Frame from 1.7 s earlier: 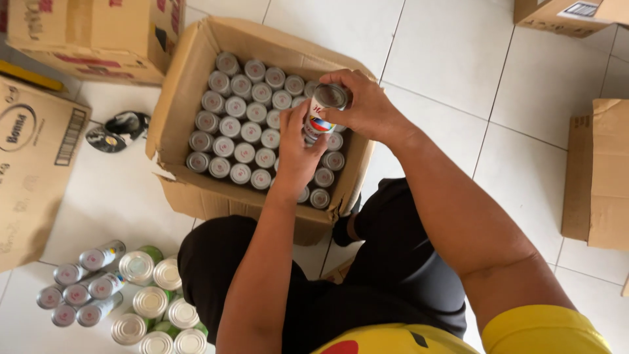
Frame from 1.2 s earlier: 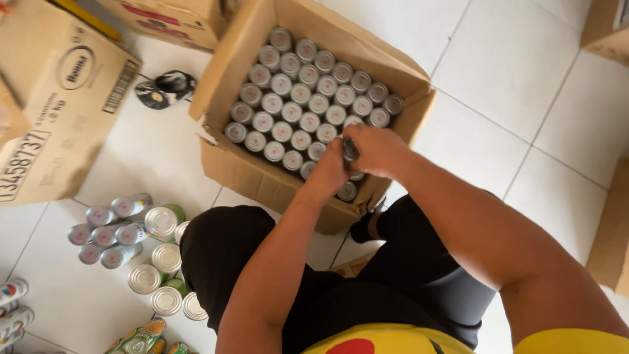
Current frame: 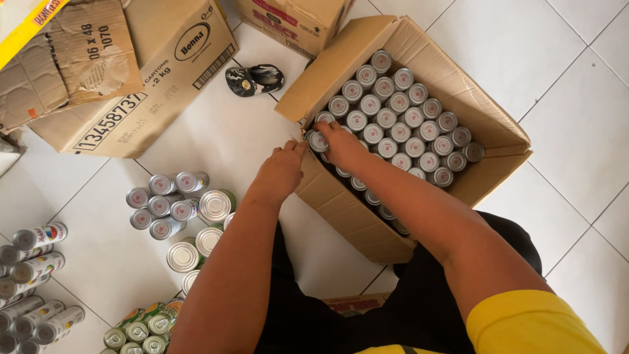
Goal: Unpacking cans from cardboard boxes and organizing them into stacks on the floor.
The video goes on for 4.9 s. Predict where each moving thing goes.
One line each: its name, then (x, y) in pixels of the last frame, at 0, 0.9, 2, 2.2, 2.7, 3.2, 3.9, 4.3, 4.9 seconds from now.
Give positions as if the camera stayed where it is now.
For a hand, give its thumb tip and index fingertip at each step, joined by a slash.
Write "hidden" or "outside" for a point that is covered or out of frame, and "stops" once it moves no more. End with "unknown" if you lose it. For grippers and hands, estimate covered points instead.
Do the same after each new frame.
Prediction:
small white-labeled mackerel can: (318, 141) (322, 153) (322, 153) (322, 153) (322, 153) (322, 153) (322, 153) (322, 153) hidden
small white-labeled mackerel can: (192, 182) (192, 182) (186, 198) (185, 201) (257, 200) (405, 184) (414, 163) (418, 165) (413, 138)
left hand: (298, 176)/(304, 143) (259, 188)/(255, 181) (192, 214)/(178, 192) (202, 217)/(182, 189) (257, 226)/(247, 190) (354, 176)/(361, 162) (371, 150)/(404, 153) (374, 155)/(406, 165) (381, 144)/(381, 120)
right hand: (329, 154)/(316, 128) (291, 166)/(278, 151) (206, 206)/(188, 186) (202, 208)/(181, 183) (285, 212)/(259, 157) (416, 179)/(413, 133) (413, 137)/(425, 131) (419, 123)/(440, 144) (439, 108)/(420, 108)

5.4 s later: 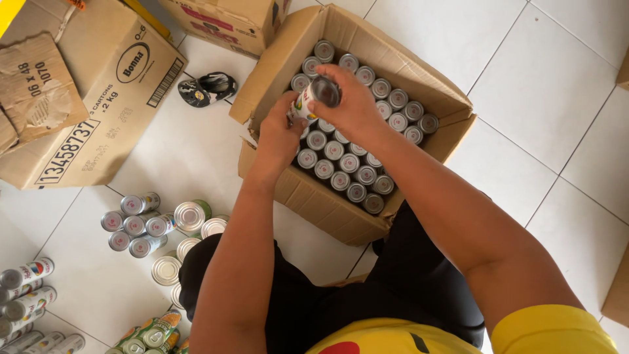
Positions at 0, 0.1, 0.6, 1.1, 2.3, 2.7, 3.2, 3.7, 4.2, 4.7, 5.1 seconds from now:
small white-labeled mackerel can: hidden hidden (275, 140) hidden (267, 156) stops
small white-labeled mackerel can: (316, 99) (307, 106) (288, 125) (285, 124) (277, 137) stops
small white-labeled mackerel can: (160, 225) (160, 225) (160, 225) (160, 225) (160, 225) (160, 225) (176, 241) (169, 236) (225, 227) (299, 178) (314, 159)
left hand: (305, 124)/(297, 96) (294, 130)/(291, 104) (297, 166)/(286, 147) (292, 161)/(290, 150) (216, 171)/(213, 163) (162, 262)/(161, 252) (180, 259)/(171, 246) (181, 255)/(167, 231) (210, 249)/(209, 219) (264, 189)/(297, 177) (288, 155)/(323, 153)
right hand: (311, 105)/(320, 69) (307, 114)/(309, 77) (299, 131)/(281, 109) (294, 135)/(283, 107) (236, 182)/(228, 170) (179, 256)/(173, 246) (183, 251)/(164, 229) (181, 249)/(156, 222) (247, 239)/(215, 192) (293, 178)/(283, 128) (315, 157)/(300, 111)

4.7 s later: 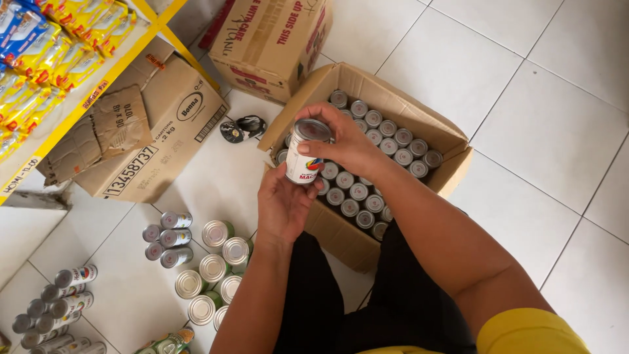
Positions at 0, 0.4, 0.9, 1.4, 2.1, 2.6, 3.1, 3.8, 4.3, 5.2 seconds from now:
small white-labeled mackerel can: (307, 151) (317, 141) (328, 142) (325, 145) (330, 125) (317, 134) (323, 144) stops
small white-labeled mackerel can: (175, 220) (175, 220) (175, 220) (175, 220) (175, 220) (175, 220) (175, 220) (175, 220) (194, 230) (288, 202)
left hand: (281, 163)/(306, 157) (301, 147)/(327, 146) (304, 146)/(319, 143) (298, 145)/(329, 153) (313, 141)/(307, 132) (280, 143)/(284, 140) (246, 161)/(252, 157) (187, 247)/(186, 241) (201, 253)/(189, 236) (266, 207)/(275, 196)
right hand: (302, 150)/(297, 118) (318, 135)/(309, 107) (321, 112)/(325, 117) (320, 111)/(340, 134) (326, 132)/(332, 101) (319, 144)/(316, 123) (299, 144)/(302, 135) (205, 239)/(193, 233) (206, 239)/(188, 223) (301, 187)/(295, 168)

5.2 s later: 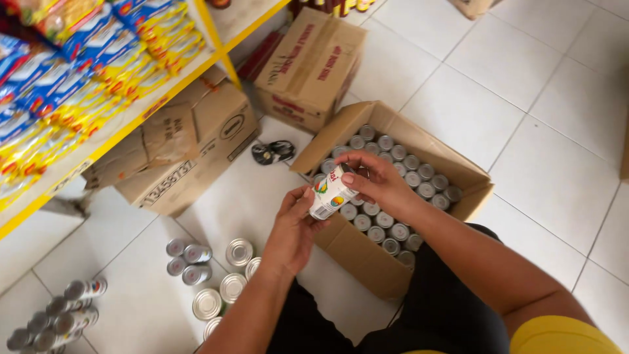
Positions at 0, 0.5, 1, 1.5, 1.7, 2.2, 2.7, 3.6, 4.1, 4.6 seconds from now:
small white-labeled mackerel can: (332, 192) (388, 184) (395, 177) (398, 175) (395, 175) (366, 154) stops
small white-labeled mackerel can: (198, 242) (198, 242) (198, 242) (198, 242) (198, 242) (198, 242) (198, 242) (198, 242) (207, 254) (219, 257)
left hand: (312, 194)/(317, 188) (355, 183)/(379, 190) (365, 177)/(397, 191) (380, 180)/(395, 187) (381, 182)/(385, 182) (376, 183)/(365, 183) (362, 187)/(357, 183) (207, 271)/(208, 268) (216, 267)/(207, 252) (232, 266)/(221, 248)
right hand: (346, 178)/(338, 163) (391, 177)/(378, 160) (392, 159)/(387, 159) (394, 164)/(397, 152) (387, 170)/(392, 156) (368, 165)/(366, 143) (372, 155)/(374, 131) (232, 267)/(229, 262) (228, 262)/(214, 241) (237, 262)/(221, 247)

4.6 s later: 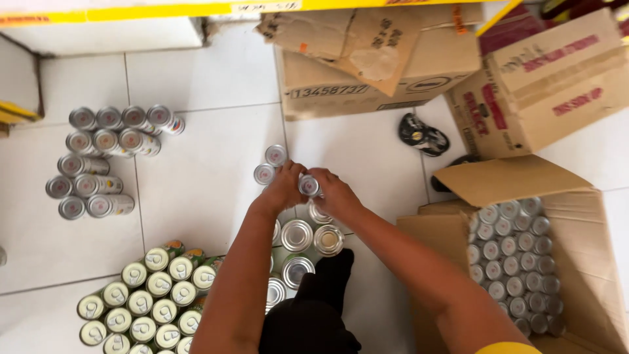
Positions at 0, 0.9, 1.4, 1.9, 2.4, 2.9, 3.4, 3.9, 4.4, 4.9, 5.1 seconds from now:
small white-labeled mackerel can: (309, 185) outside outside outside outside (615, 327) (564, 269) (549, 227) (548, 217) stops
left hand: (303, 197)/(304, 170) outside/(620, 312) outside (627, 317)/outside (605, 310)/(611, 340) (564, 306)/(559, 285) (520, 272)/(514, 249) (521, 263)/(512, 249) (564, 250)/(554, 249) (403, 237)/(395, 234) (288, 226)/(284, 225)
right hand: (315, 200)/(312, 173) outside outside outside outside (609, 301)/(608, 294) (537, 266)/(567, 251) (520, 230)/(546, 214) (525, 225)/(548, 212) (382, 231)/(381, 228) (319, 243)/(317, 238)

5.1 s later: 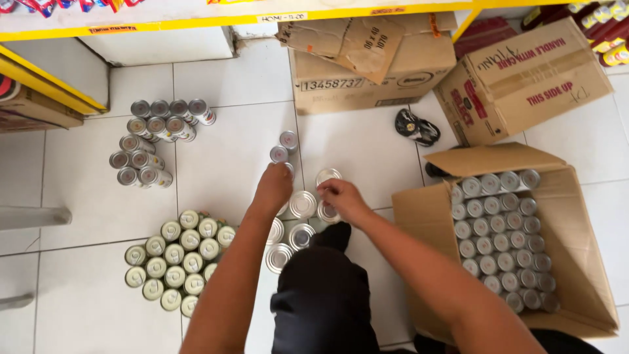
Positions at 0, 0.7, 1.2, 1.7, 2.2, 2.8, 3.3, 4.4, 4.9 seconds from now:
small white-labeled mackerel can: (286, 170) (289, 172) (312, 186) (497, 230) (595, 249) (616, 251) (608, 244) (576, 246) (523, 216)
left hand: (294, 173)/(291, 174) (281, 175)/(283, 170) (305, 198)/(306, 175) (459, 240)/(473, 211) (562, 260)/(568, 229) (575, 223)/(596, 253) (574, 221)/(589, 252) (555, 265)/(565, 234) (514, 250)/(506, 241)
right hand: (320, 192)/(319, 190) (288, 184)/(286, 160) (323, 199)/(312, 171) (499, 245)/(517, 209) (621, 246)/(627, 217) outside outside (570, 244)/(587, 231) (510, 223)/(537, 211)

